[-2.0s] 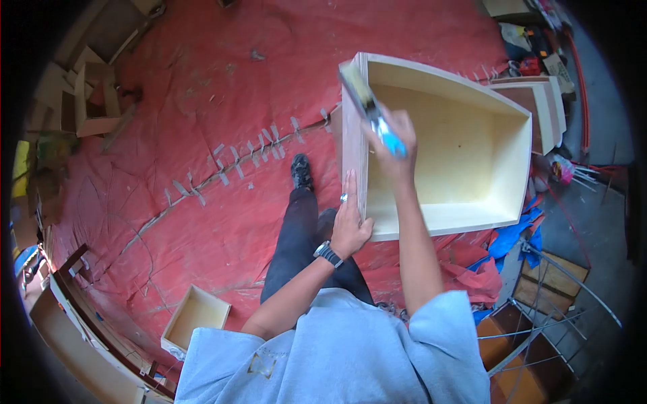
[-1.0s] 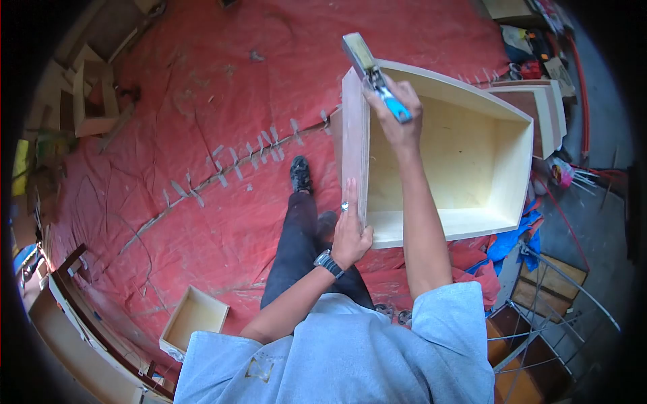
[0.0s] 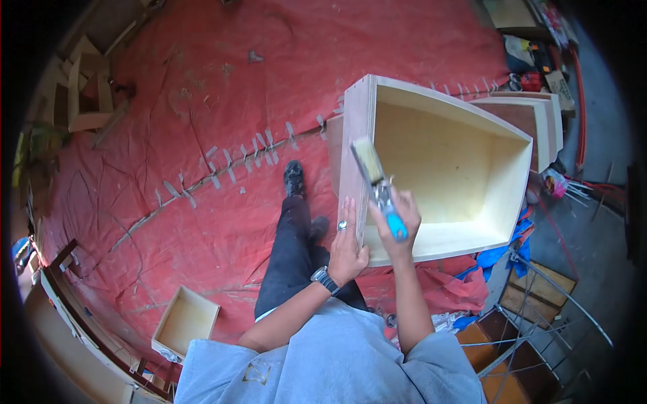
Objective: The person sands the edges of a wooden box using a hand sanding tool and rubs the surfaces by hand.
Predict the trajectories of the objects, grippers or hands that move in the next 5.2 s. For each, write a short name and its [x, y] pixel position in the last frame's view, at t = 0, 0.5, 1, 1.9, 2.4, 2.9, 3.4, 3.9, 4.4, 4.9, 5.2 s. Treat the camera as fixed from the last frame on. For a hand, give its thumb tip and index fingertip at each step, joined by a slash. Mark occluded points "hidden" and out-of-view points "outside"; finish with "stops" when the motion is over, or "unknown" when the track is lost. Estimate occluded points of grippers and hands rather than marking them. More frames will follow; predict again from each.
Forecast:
hand plane with blue blade: [379, 189] [378, 196] [375, 152] [381, 84] [378, 104] [375, 152] [382, 165] [380, 162] [376, 130] [383, 94] [384, 115]
right hand: [372, 197]/[385, 173] [370, 212]/[385, 190] [371, 173]/[383, 148] [376, 103]/[385, 90] [369, 125]/[382, 113] [369, 167]/[383, 149] [372, 176]/[387, 155] [371, 184]/[384, 163] [370, 152]/[384, 128] [377, 115]/[389, 99] [376, 133]/[389, 117]

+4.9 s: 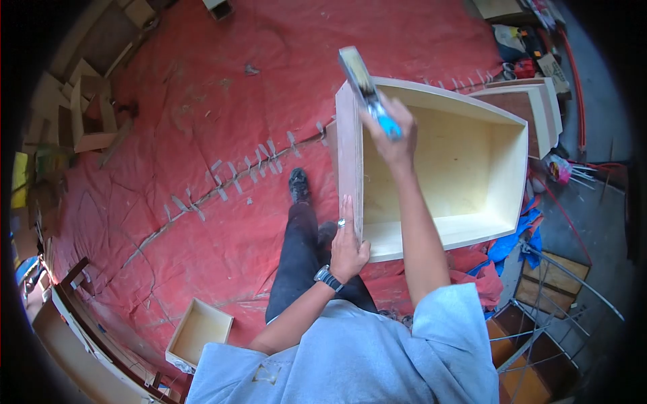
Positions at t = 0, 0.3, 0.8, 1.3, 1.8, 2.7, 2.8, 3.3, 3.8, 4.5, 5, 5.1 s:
hand plane with blue blade: [367, 92] [370, 111] [371, 145] [372, 147] [369, 157] [354, 58] [359, 90] [358, 93] [360, 104] [355, 50] [406, 178] [400, 196]
left hand: [360, 243]/[344, 197] [361, 245]/[345, 199] [360, 242]/[343, 197] [360, 243]/[343, 198] [360, 244]/[342, 199] [361, 244]/[344, 200] [361, 244]/[344, 199] [358, 243]/[340, 198] [359, 246]/[341, 201] [359, 245]/[341, 200] [349, 105]/[330, 78] [358, 98]/[343, 73]
right hand: [363, 113]/[373, 96] [364, 130]/[375, 113] [366, 163]/[375, 142] [366, 161]/[376, 139] [364, 174]/[377, 151] [351, 81]/[363, 74] [355, 110]/[365, 94] [355, 114]/[362, 100] [355, 124]/[367, 109] [352, 69]/[363, 63] [402, 194]/[407, 179] [398, 211]/[402, 197]

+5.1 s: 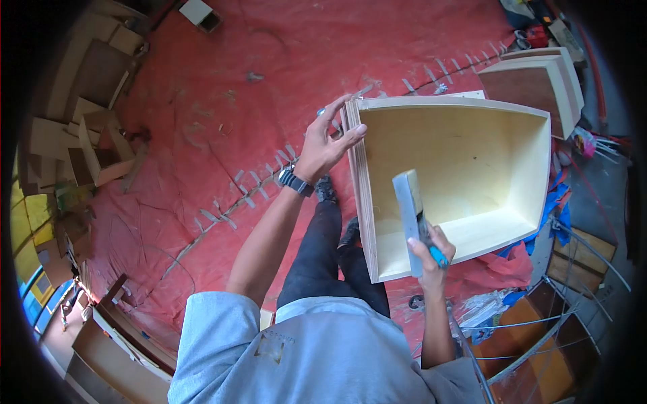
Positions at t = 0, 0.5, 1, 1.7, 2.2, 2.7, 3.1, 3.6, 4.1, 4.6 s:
hand plane with blue blade: [414, 222] [413, 244] [411, 244] [411, 253] [387, 352] [366, 378] [364, 361] [351, 357] [374, 305] [374, 299]
left hand: [361, 126]/[342, 94] [357, 108]/[353, 100] [352, 89]/[345, 83] [288, 202]/[291, 191] [370, 349]/[386, 353] [351, 370]/[360, 370] [313, 366]/[308, 364] [260, 330]/[259, 320] [299, 292]/[305, 275] [343, 284]/[380, 273]
right hand: [411, 240]/[417, 221] [407, 257]/[413, 244] [406, 259]/[413, 246] [405, 270]/[418, 251] [384, 360]/[395, 348] [361, 380]/[368, 373] [359, 371]/[370, 353] [350, 365]/[361, 345] [371, 309]/[382, 296] [372, 299]/[379, 290]

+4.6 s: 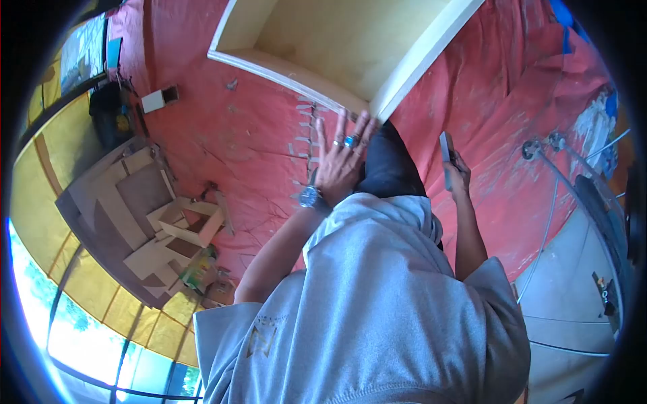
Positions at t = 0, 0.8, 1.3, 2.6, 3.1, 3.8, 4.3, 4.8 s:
hand plane with blue blade: [448, 161] [381, 167] [329, 155] [228, 119] [254, 76] [314, 106] [230, 61] [273, 82]
left hand: [358, 158]/[373, 120] [214, 142]/[208, 120] [206, 85]/[210, 61] outside outside [406, 69]/[432, 76] stops
right hand: [444, 162]/[448, 148] [375, 175]/[384, 161] [319, 158]/[332, 147] [219, 108]/[239, 123] [239, 66]/[261, 89] [306, 91]/[318, 114] [222, 53]/[236, 74] [255, 69]/[271, 91]

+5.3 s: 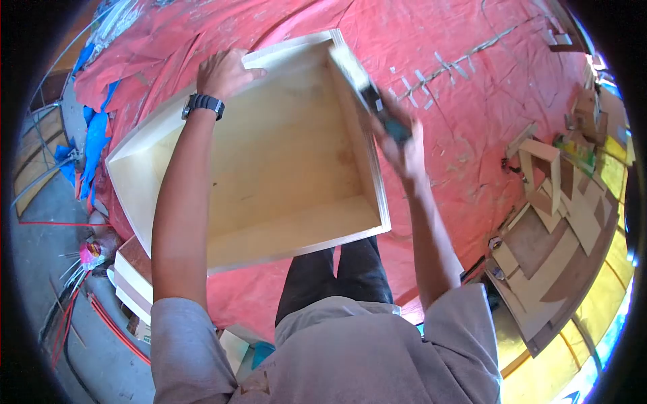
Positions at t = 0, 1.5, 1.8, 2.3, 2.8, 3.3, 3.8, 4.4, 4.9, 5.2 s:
hand plane with blue blade: [368, 93] [380, 161] [392, 193] [340, 170] [381, 55] [321, 14] [319, 3] [326, 16] [348, 92] [329, 45]
left hand: [261, 73]/[246, 59] [261, 72]/[245, 56] [289, 121]/[314, 67] [345, 236]/[336, 222] [259, 92]/[245, 62] [263, 71]/[230, 76] [263, 70]/[228, 75] [262, 73]/[228, 69] [261, 71]/[226, 77] [262, 72]/[224, 81]
right hand: [370, 118]/[377, 92] [381, 188]/[388, 149] [406, 207]/[393, 177] [349, 224]/[354, 190] [376, 84]/[393, 71] [331, 43]/[339, 22] [325, 24]/[330, 3] [335, 43]/[342, 17] [361, 129]/[369, 90] [346, 82]/[350, 50]

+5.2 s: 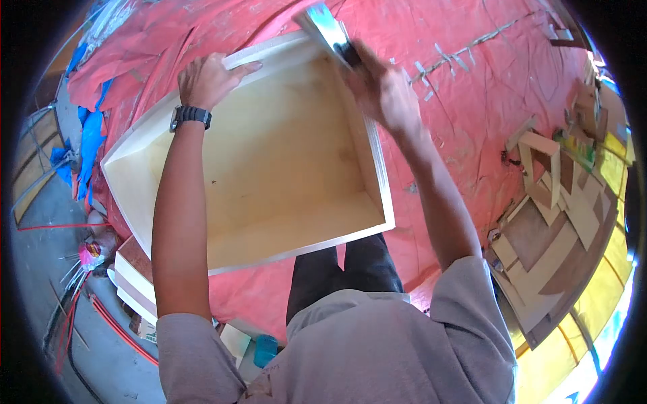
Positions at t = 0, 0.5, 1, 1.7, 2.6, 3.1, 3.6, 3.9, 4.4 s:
hand plane with blue blade: [332, 38] [334, 26] [346, 74] [334, 27] [370, 184] [371, 193] [370, 166] [400, 250] [393, 310]
left hand: [260, 66]/[220, 76] [259, 69]/[220, 75] [260, 67]/[216, 78] [260, 67]/[217, 77] [261, 67]/[218, 72] [256, 67]/[214, 71] [256, 67]/[213, 67] [255, 65]/[214, 68] [361, 98]/[363, 51]
right hand: [349, 77]/[354, 44] [345, 62]/[355, 31] [356, 114]/[366, 75] [345, 64]/[354, 38] [379, 214]/[392, 179] [380, 221]/[393, 190] [379, 200]/[392, 166] [399, 269]/[414, 251] [387, 313]/[389, 323]

